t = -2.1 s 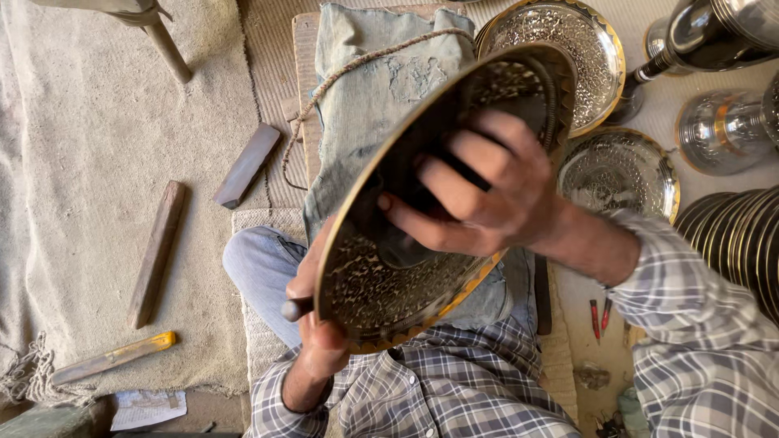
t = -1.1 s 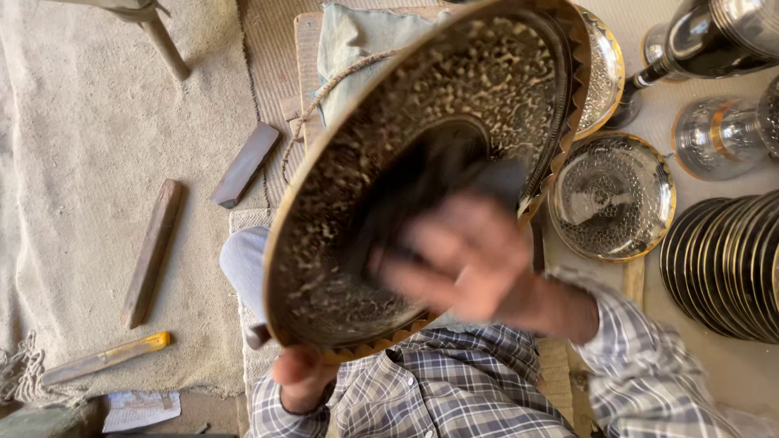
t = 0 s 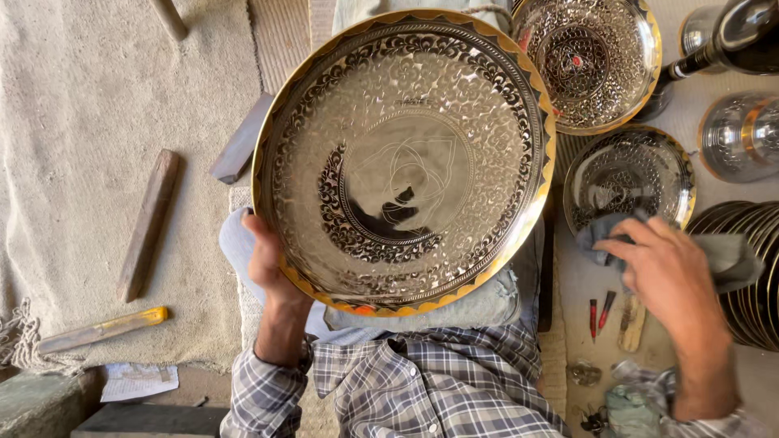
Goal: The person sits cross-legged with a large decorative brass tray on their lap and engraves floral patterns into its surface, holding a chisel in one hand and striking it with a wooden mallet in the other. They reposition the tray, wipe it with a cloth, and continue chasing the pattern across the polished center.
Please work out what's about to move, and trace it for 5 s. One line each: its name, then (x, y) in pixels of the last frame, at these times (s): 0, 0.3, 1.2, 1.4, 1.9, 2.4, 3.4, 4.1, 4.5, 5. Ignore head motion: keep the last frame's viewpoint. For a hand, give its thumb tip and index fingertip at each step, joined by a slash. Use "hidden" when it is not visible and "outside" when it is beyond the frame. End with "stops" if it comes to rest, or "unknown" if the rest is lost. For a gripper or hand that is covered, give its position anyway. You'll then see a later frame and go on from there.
dark grey wiping cloth: (669, 249) (591, 293) (572, 275) stops
red-handled engraving chisel: hidden hidden (507, 268) (520, 245) (509, 216) (505, 218) (504, 217) (505, 230) (505, 232) (504, 243)
left hand: (250, 223)/(295, 184) (262, 203)/(299, 183) (384, 283)/(366, 259) (267, 204)/(252, 183) (282, 204)/(288, 188) (284, 205)/(289, 191) (282, 209)/(294, 207) (285, 213)/(291, 201) stops
right hand: (629, 273)/(599, 248) (587, 287)/(574, 268) (481, 276)/(494, 240) (493, 237)/(511, 219) (471, 212)/(472, 206) (465, 217)/(468, 211) (465, 219)/(470, 216) (465, 225)/(474, 226) (465, 228)/(475, 227) (463, 238)/(473, 238)

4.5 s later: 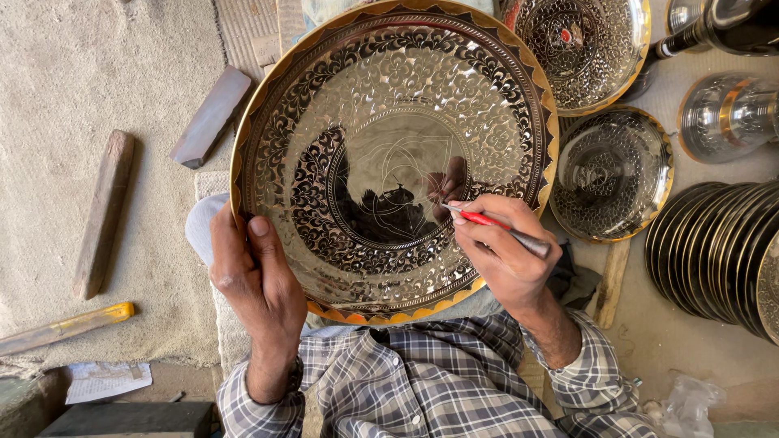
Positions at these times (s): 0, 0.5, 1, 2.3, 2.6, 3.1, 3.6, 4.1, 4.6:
red-handled engraving chisel: (495, 227) (494, 238) (490, 248) (494, 231) (485, 216) (482, 212) (481, 213) (482, 219) (481, 231)
left hand: (255, 214)/(258, 196) (255, 214)/(261, 199) (254, 214)/(262, 205) (274, 209)/(278, 198) (282, 232)/(280, 211) (283, 233)/(281, 212) (283, 234)/(278, 211) (283, 235)/(278, 212) (282, 234)/(272, 209)
right hand: (453, 223)/(465, 223) (450, 233)/(462, 233) (447, 241)/(457, 245) (449, 230)/(460, 229) (443, 218)/(452, 216) (438, 216)/(447, 213) (439, 217)/(447, 214) (438, 222)/(449, 220) (438, 233)/(450, 233)

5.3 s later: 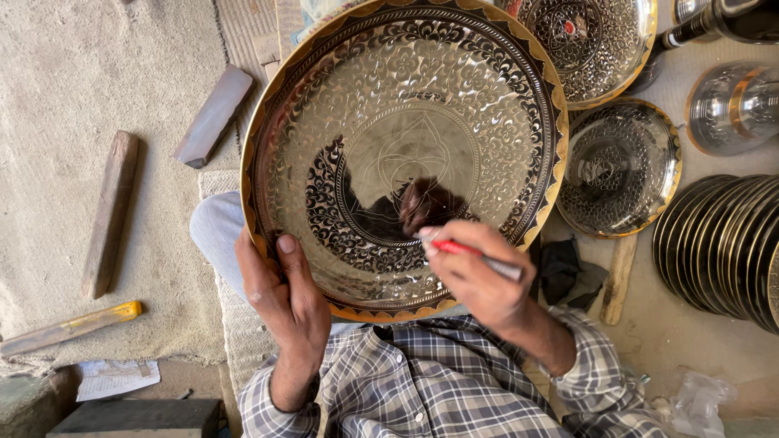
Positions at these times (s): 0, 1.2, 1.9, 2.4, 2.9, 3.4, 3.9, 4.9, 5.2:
large engraved brass tray: (404, 161) (404, 163) (397, 165) (397, 164) (395, 163) (394, 163) (391, 164) (390, 168) (392, 173)
red-handled engraving chisel: (470, 254) (498, 219) (494, 215) (497, 216) (498, 228) (500, 226) (496, 242) (497, 236) (484, 220)
left hand: (284, 237)/(272, 210) (276, 232)/(273, 208) (282, 254)/(269, 228) (286, 262)/(270, 235) (290, 267)/(272, 241) (299, 275)/(279, 257) (302, 280)/(281, 260) (256, 212)/(266, 189) (280, 273)/(292, 257)
right hand: (419, 253)/(434, 258) (455, 221)/(466, 221) (451, 221)/(457, 216) (453, 219)/(464, 217) (453, 227)/(467, 228) (455, 224)/(470, 228) (451, 237)/(466, 242) (451, 239)/(463, 238) (441, 227)/(449, 225)

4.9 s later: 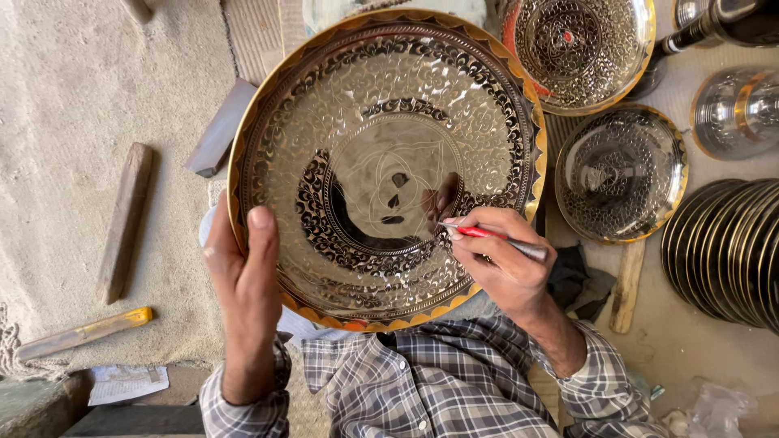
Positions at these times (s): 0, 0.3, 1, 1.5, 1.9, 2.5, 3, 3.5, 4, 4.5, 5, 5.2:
red-handled engraving chisel: (493, 237) (480, 221) (471, 210) (472, 214) (472, 218) (468, 237) (481, 232) (487, 247) (492, 223) stops
left hand: (257, 214)/(268, 193) (281, 273)/(293, 258) (301, 287)/(294, 265) (301, 290)/(288, 266) (310, 295)/(289, 276) (315, 297)/(307, 289) (248, 249)/(266, 234) (292, 294)/(308, 282) (277, 278)/(300, 282) (283, 287)/(302, 296) (282, 295)/(303, 311) (282, 297)/(304, 311)
right hand: (448, 241)/(459, 239) (438, 228)/(445, 226) (427, 219)/(436, 218) (429, 221)/(438, 219) (430, 225)/(437, 221) (426, 239)/(437, 239) (432, 234)/(444, 233) (442, 240)/(454, 241) (448, 228)/(455, 225) stops

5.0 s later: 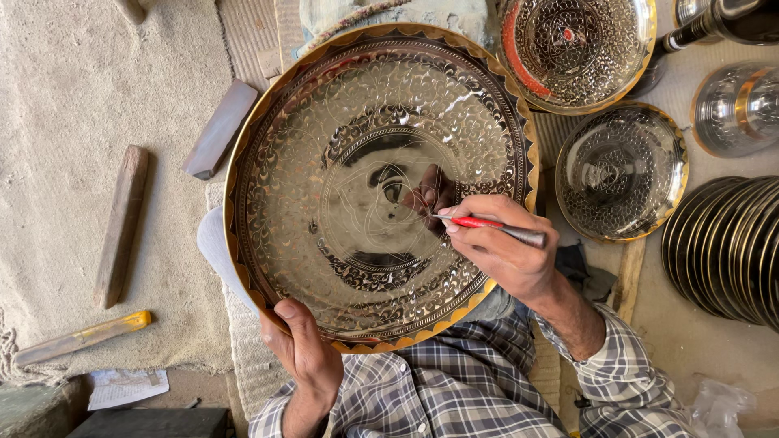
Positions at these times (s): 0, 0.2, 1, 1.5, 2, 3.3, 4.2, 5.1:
red-handled engraving chisel: (489, 225) (490, 227) (491, 238) (490, 247) (488, 252) (499, 238) (472, 221) (475, 229)
left hand: (281, 302)/(303, 318) (281, 305)/(304, 318) (283, 309)/(306, 319) (284, 314)/(305, 322) (287, 317)/(310, 319) (248, 269)/(270, 269) (321, 321)/(287, 312) (316, 322)/(311, 313)
right hand: (447, 232)/(455, 230) (447, 232)/(457, 232) (448, 242)/(458, 240) (446, 249)/(458, 248) (442, 252)/(456, 252) (449, 238)/(460, 238) (429, 231)/(438, 228) (433, 239)/(442, 237)

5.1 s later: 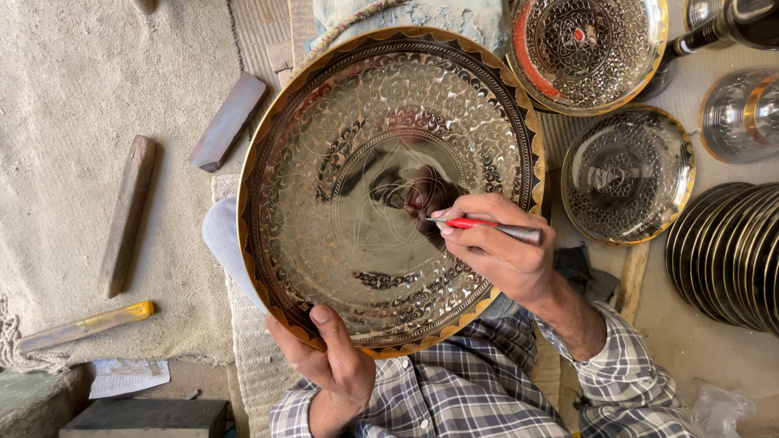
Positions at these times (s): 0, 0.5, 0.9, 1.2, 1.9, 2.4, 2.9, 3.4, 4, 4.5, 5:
large engraved brass tray: (391, 192) (391, 192) (391, 191) (394, 181) (400, 177) (405, 178) (406, 175) (413, 173) (418, 171) (428, 164) (438, 160)
red-handled engraving chisel: (484, 225) (485, 240) (488, 238) (471, 235) (434, 233) (440, 233) (438, 234) (445, 238) (455, 241) (470, 218) (479, 207)
left hand: (322, 315)/(318, 305) (325, 319)/(306, 313) (319, 315)/(285, 297) (266, 227)/(276, 208) (270, 231)/(266, 196) (275, 221)/(266, 179) (274, 215)/(266, 174) (276, 203)/(274, 162) (283, 188)/(279, 143) (314, 239)/(290, 196) (313, 123)/(300, 76)
right hand: (441, 235)/(451, 233) (441, 248)/(452, 247) (442, 246)/(455, 246) (428, 247)/(439, 248) (393, 239)/(402, 242) (398, 235)/(406, 238) (395, 245)/(404, 245) (404, 254)/(416, 253) (424, 269)/(425, 257) (433, 238)/(442, 235) (436, 211)/(444, 213)

